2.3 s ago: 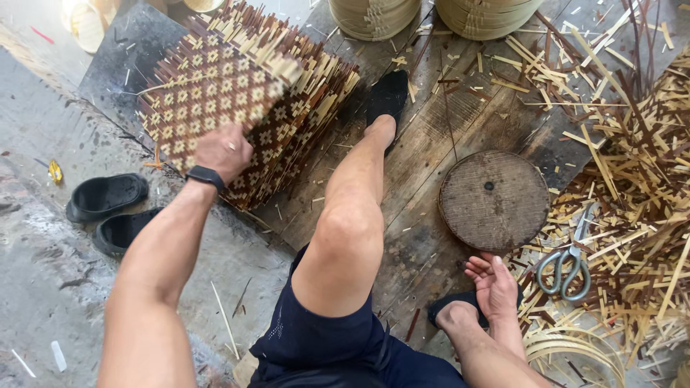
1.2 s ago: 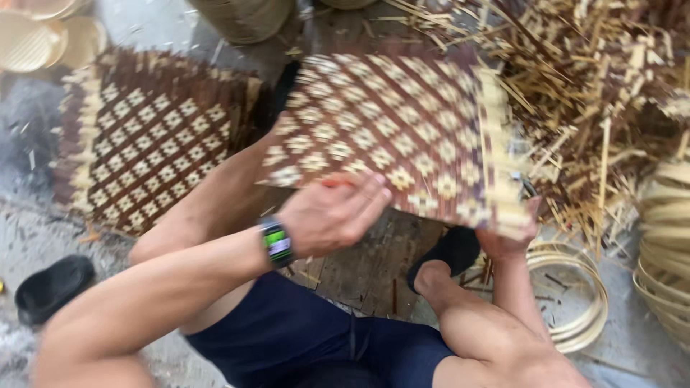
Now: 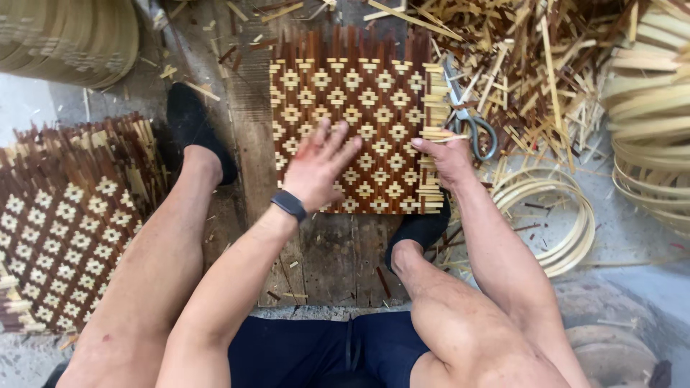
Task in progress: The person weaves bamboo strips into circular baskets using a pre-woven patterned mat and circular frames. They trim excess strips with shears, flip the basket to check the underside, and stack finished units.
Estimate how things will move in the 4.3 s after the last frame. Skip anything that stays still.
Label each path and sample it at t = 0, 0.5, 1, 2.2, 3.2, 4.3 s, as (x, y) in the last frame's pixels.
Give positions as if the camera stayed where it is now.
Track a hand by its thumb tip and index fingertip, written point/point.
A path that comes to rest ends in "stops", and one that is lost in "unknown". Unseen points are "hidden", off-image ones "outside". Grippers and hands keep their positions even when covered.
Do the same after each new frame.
brown and cream patterned woven mat: (356, 127) (362, 130) (367, 131) (355, 149) stops
thin bamboo hoop: hidden hidden (542, 240) (449, 384) (395, 197) (366, 143)
left hand: (331, 188)/(341, 139) (347, 210)/(366, 163) (351, 206)/(366, 157) (359, 182)/(378, 248) (287, 106)/(276, 148) (303, 138)/(298, 127)
right hand: (414, 144)/(419, 132) (522, 209)/(532, 210) (548, 215)/(548, 225) (384, 289)/(382, 281) (523, 120)/(527, 174) (427, 141)/(433, 129)

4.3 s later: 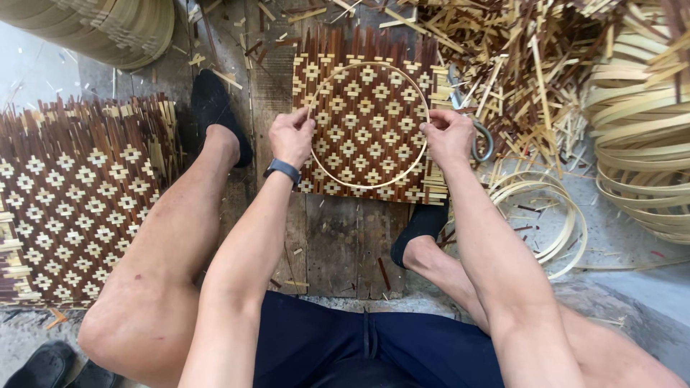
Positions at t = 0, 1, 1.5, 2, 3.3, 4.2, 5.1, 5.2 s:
brown and cream patterned woven mat: (369, 119) (369, 119) (369, 119) (366, 92) (365, 112) (365, 126) (361, 146) (362, 143)
thin bamboo hoop: (369, 125) (371, 125) (369, 130) (372, 123) (365, 128) (367, 135) (363, 146) (364, 143)
left hand: (310, 118)/(305, 107) (314, 123)/(307, 114) (314, 130)/(310, 124) (363, 70)/(359, 57) (365, 63)/(360, 71) (327, 99)/(322, 96) (317, 115)/(320, 128) (318, 116)/(320, 128)
right hand: (425, 126)/(430, 115) (425, 127)/(429, 122) (422, 129)/(427, 124) (340, 181)/(343, 129) (390, 66)/(391, 67) (339, 76)/(349, 78) (329, 85)/(350, 87) (334, 83)/(352, 82)

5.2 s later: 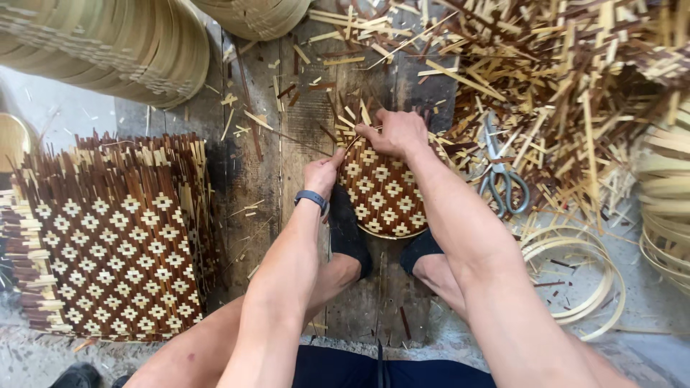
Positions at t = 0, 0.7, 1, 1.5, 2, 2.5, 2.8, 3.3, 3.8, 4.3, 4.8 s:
brown and cream patterned woven mat: (386, 183) (394, 178) (397, 176) (405, 178) (403, 183) (408, 177) (401, 189) (402, 188) (398, 188) stops
thin bamboo hoop: (388, 181) (394, 179) (397, 176) (399, 178) (403, 183) (408, 177) (400, 189) stops
metal shears: (498, 169) (498, 169) (498, 169) (498, 169) (498, 169) (498, 169) (497, 160) (488, 194) (467, 193) (471, 183) (464, 176)
left hand: (342, 151)/(343, 161) (338, 167)/(330, 160) (334, 154)/(335, 153) (331, 163)/(335, 166) (319, 161)/(310, 155) (337, 154)/(317, 143) (427, 197)/(371, 169) (417, 210)/(396, 154) (413, 212)/(400, 155) (405, 219)/(414, 160) (391, 221)/(427, 174)
right hand: (361, 127)/(380, 123) (477, 219)/(490, 205) (444, 187)/(451, 185) (481, 175)/(471, 169) (386, 200)/(427, 146) (389, 197)/(427, 149) (501, 178)/(515, 176) (486, 223)/(494, 218) (477, 205)/(489, 207) (480, 190)/(495, 188) (473, 187)/(491, 179)

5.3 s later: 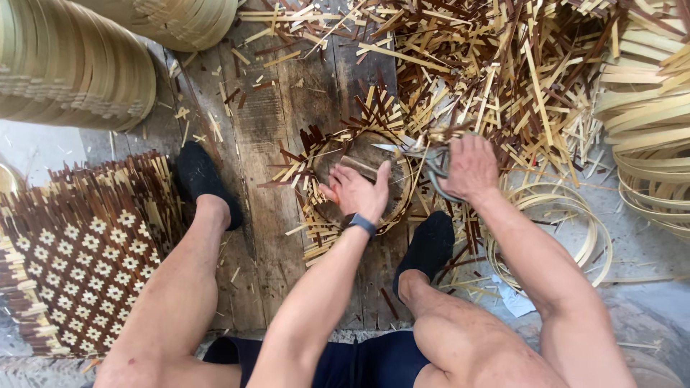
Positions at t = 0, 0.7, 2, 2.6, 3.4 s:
metal shears: (427, 156) (431, 161) (442, 157) (450, 155) (444, 183)
left hand: (388, 167)/(333, 163) (388, 188)/(348, 157) (368, 202)/(370, 164) (373, 191)/(333, 162) (395, 191)/(341, 150)
right hand: (441, 160)/(461, 150) (447, 163)/(462, 157) (458, 154)/(465, 160) (459, 162)/(474, 161) (448, 195)/(472, 182)

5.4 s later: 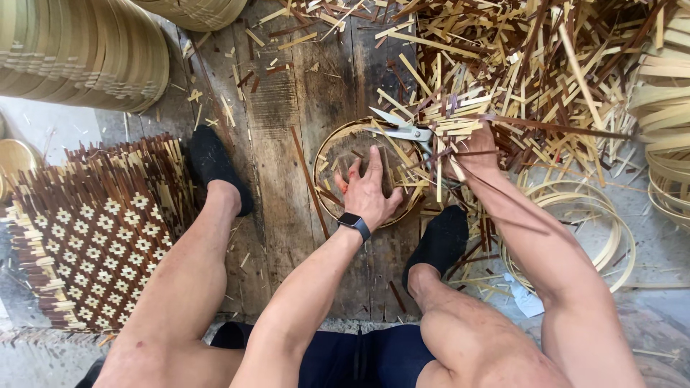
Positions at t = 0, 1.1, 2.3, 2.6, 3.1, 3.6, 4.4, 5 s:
brown and cream patterned woven mat: (367, 175) (371, 174) (365, 180) (368, 176) (371, 166) (369, 165) (356, 131) (342, 156)
thin bamboo hoop: (367, 175) (371, 174) (365, 180) (368, 176) (371, 166) (369, 165) (354, 131) (342, 156)
round wooden mold disc: (367, 174) (368, 178) (368, 178) (368, 178) (371, 167) (369, 165) (428, 188) (415, 163)
metal shears: (418, 136) (503, 130) stops
left hand: (398, 191)/(371, 145) (384, 139)/(385, 124) (319, 161)/(315, 159) (324, 188)/(321, 195) (335, 203)/(346, 212) (336, 198)/(334, 200) (313, 143)/(322, 135) (274, 130)/(287, 133)
right hand: (472, 118)/(456, 131) (505, 156)/(527, 154) (447, 192)/(450, 184) (414, 198)/(423, 192) (417, 187)/(423, 184) (472, 152)/(477, 143) (466, 188)/(431, 176) (435, 188)/(424, 182)

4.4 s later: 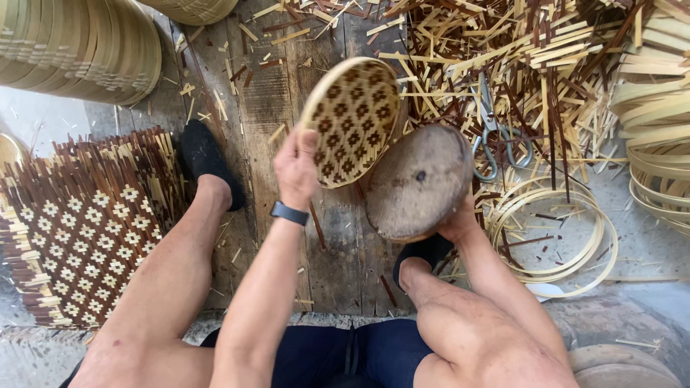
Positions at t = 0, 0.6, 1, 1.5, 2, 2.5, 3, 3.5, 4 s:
brown and cream patterned woven mat: (351, 122) (336, 148) (363, 152) (354, 149) (363, 94) (287, 50) outside outside hidden
thin bamboo hoop: (349, 122) (336, 148) (361, 152) (354, 149) (363, 94) (288, 51) outside outside hidden
round wooden mold disc: (419, 182) (407, 159) (376, 162) stops
brown and cream patterned woven mat: (75, 239) (75, 239) (75, 239) (75, 239) (75, 239) (75, 239) (75, 239) (75, 239) (73, 267)
left hand: (308, 132)/(317, 126) (268, 120)/(281, 125) (338, 136)/(314, 116) (401, 200)/(388, 171) (305, 154)/(325, 147) outside outside (128, 91)/(94, 41) (162, 262)/(115, 264)
right hand: (457, 181)/(423, 170) (427, 182)/(416, 176) (428, 192)/(427, 190) (427, 168)/(431, 178) (432, 211)/(436, 200) (427, 208)/(428, 201) (425, 207)/(427, 200) (435, 188)/(428, 187) (388, 224)/(386, 224)

